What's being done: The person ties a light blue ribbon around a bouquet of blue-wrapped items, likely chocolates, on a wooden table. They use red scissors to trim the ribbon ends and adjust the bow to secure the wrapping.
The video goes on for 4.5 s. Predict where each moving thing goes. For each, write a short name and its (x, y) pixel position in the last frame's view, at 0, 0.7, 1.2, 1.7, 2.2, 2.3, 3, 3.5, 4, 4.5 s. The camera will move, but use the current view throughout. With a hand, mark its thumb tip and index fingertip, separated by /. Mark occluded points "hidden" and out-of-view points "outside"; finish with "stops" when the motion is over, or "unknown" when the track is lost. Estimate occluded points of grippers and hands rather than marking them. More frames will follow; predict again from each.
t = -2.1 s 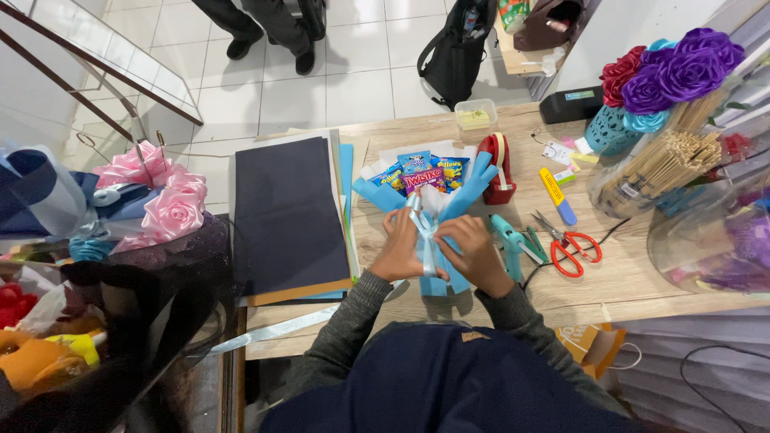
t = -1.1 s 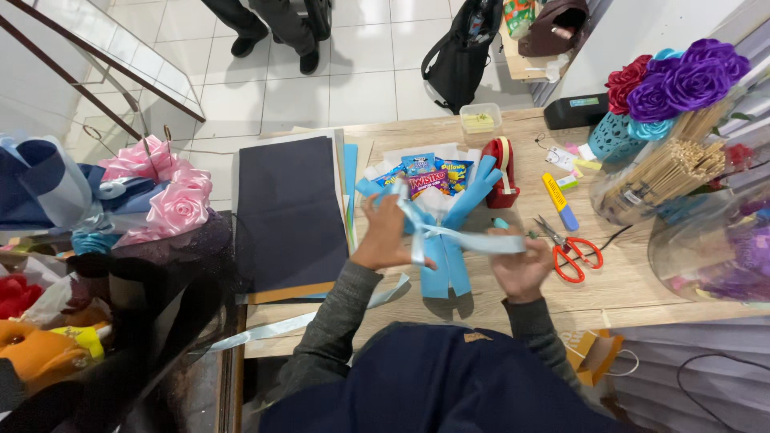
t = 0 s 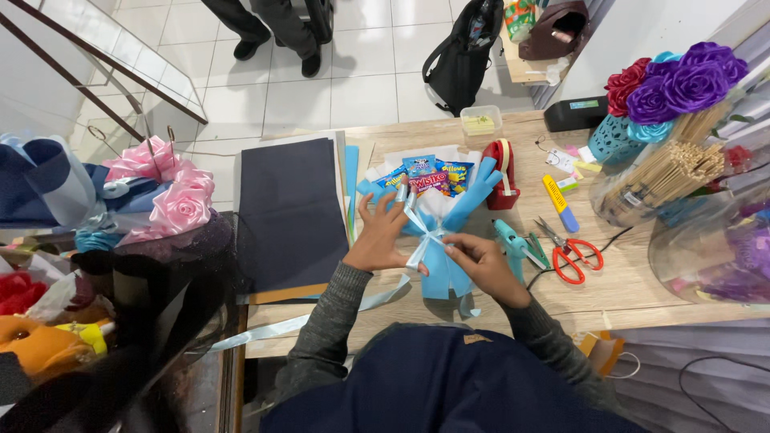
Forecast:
light blue satin ribbon: (430, 237) (434, 236) (439, 237) (454, 233) (448, 232) (447, 232) (443, 226) (446, 229) (446, 242) (451, 234)
left hand: (434, 278)/(420, 207) (438, 260)/(433, 209) (371, 184)/(391, 184) (461, 237)/(460, 224) (455, 232)/(454, 232) (454, 232)/(454, 233) (441, 228)/(442, 229) (442, 232)/(445, 229) (441, 233)/(447, 229) (429, 230)/(444, 221)
right hand: (445, 245)/(436, 237) (452, 245)/(440, 235) (463, 254)/(456, 256) (468, 232)/(464, 229) (453, 239)/(451, 235) (454, 238)/(451, 234) (462, 231)/(468, 218) (464, 223)/(461, 204) (458, 221)/(453, 233) (482, 215)/(481, 191)

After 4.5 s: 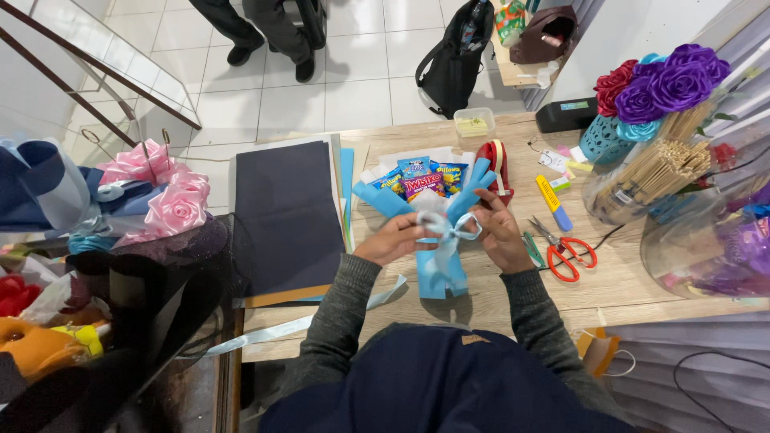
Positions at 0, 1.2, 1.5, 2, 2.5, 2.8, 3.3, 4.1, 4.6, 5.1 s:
light blue satin ribbon: (449, 233) (441, 223) (440, 220) (441, 225) (441, 224) (439, 219) (435, 219) (433, 212) (432, 217) (425, 226)
left hand: (427, 230)/(441, 221) (445, 213)/(441, 214) (441, 210)/(438, 210) (450, 223)/(441, 219) (445, 225)/(439, 226) (443, 218)/(437, 218) (436, 216)/(434, 210) (434, 201)/(435, 191) (433, 207)/(428, 191) (429, 229)/(426, 216)
right hand: (479, 214)/(477, 191) (452, 218)/(451, 215) (459, 206)/(453, 207) (440, 218)/(441, 208) (441, 209)/(439, 203) (439, 201)/(437, 191) (440, 214)/(441, 210) (438, 195)/(443, 192) (434, 203)/(437, 202) (436, 222)/(437, 219)

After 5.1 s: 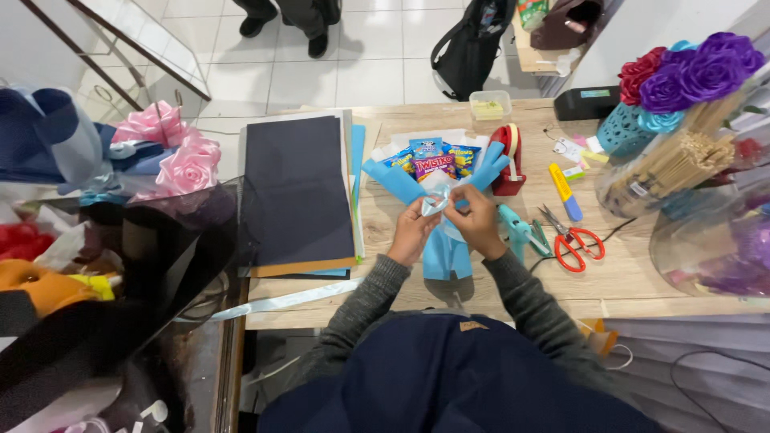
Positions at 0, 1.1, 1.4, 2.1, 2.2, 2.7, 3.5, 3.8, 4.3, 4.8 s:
light blue satin ribbon: (438, 207) (456, 197) (478, 210) (478, 200) (474, 199) (472, 201) (478, 199) (472, 199) stops
left hand: (441, 210)/(439, 197) (457, 198)/(457, 187) (480, 198)/(483, 188) (479, 188)/(482, 180) (475, 185)/(477, 184) (467, 191)/(466, 192) (490, 196)/(480, 175) (469, 195)/(465, 188) (488, 197)/(479, 179) (475, 189)/(472, 189)
right hand: (449, 203)/(451, 200) (465, 191)/(461, 190) (487, 194)/(484, 197) (486, 191)/(494, 189) (481, 189)/(484, 185) (483, 185)/(483, 183) (478, 183)/(480, 180) (482, 181)/(480, 174) (477, 192)/(478, 191) (481, 181)/(475, 177)

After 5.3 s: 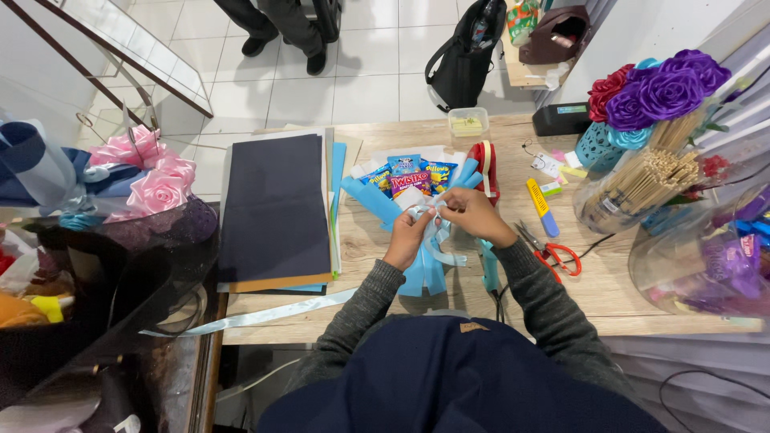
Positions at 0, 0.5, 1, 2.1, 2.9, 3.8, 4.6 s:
right hand: (435, 210)/(437, 201) (443, 201)/(442, 199) (445, 198)/(444, 194) (446, 212)/(443, 204) (443, 211)/(440, 206) stops

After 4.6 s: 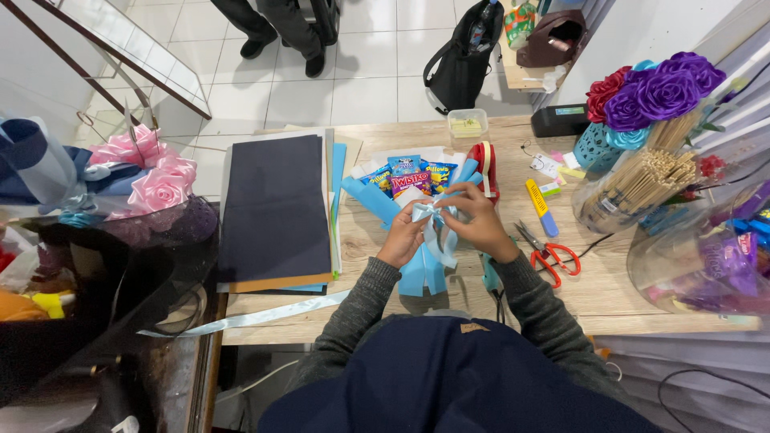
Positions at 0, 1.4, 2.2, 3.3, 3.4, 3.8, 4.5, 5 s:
light blue satin ribbon: (432, 218) (436, 218) (436, 217) (442, 229) (442, 231) (438, 222) (433, 218) (429, 216)
left hand: (433, 211)/(434, 201) (441, 216)/(437, 204) (439, 213)/(436, 205) (449, 233)/(441, 226) (450, 233)/(442, 226) (444, 224)/(441, 213) (436, 214)/(436, 206) (425, 204)/(433, 204)
right hand: (441, 213)/(435, 204) (452, 209)/(436, 196) (460, 229)/(443, 189) (435, 208)/(429, 208) (430, 205)/(422, 203) (447, 237)/(451, 227) (447, 227)/(450, 228) (463, 225)/(452, 223)

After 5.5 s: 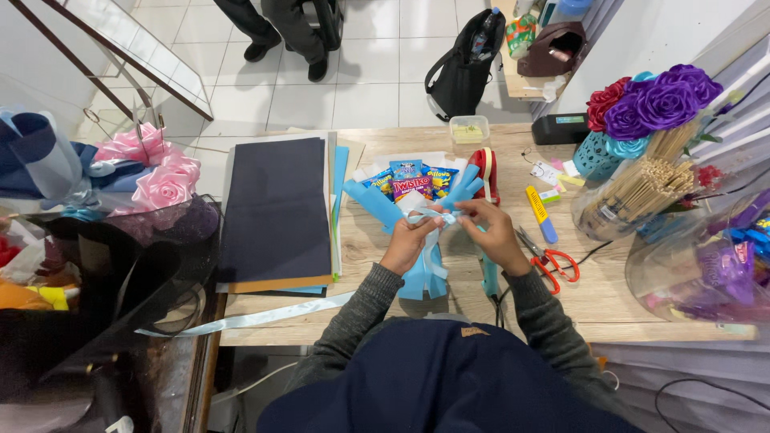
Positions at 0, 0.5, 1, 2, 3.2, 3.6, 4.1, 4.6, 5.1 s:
left hand: (444, 215)/(443, 207) (438, 212)/(444, 206) (445, 220)/(446, 228) (441, 223)/(439, 203) (444, 222)/(447, 213) (439, 219)/(441, 215) (438, 216)/(440, 213) (437, 208)/(440, 204) (447, 225)/(443, 221)
right hand: (456, 220)/(452, 206) (453, 226)/(450, 216) (459, 219)/(458, 211) (448, 233)/(447, 216) (459, 224)/(460, 220) (461, 220)/(463, 218) (469, 220)/(455, 220) (467, 227)/(459, 222) (454, 225)/(461, 219)

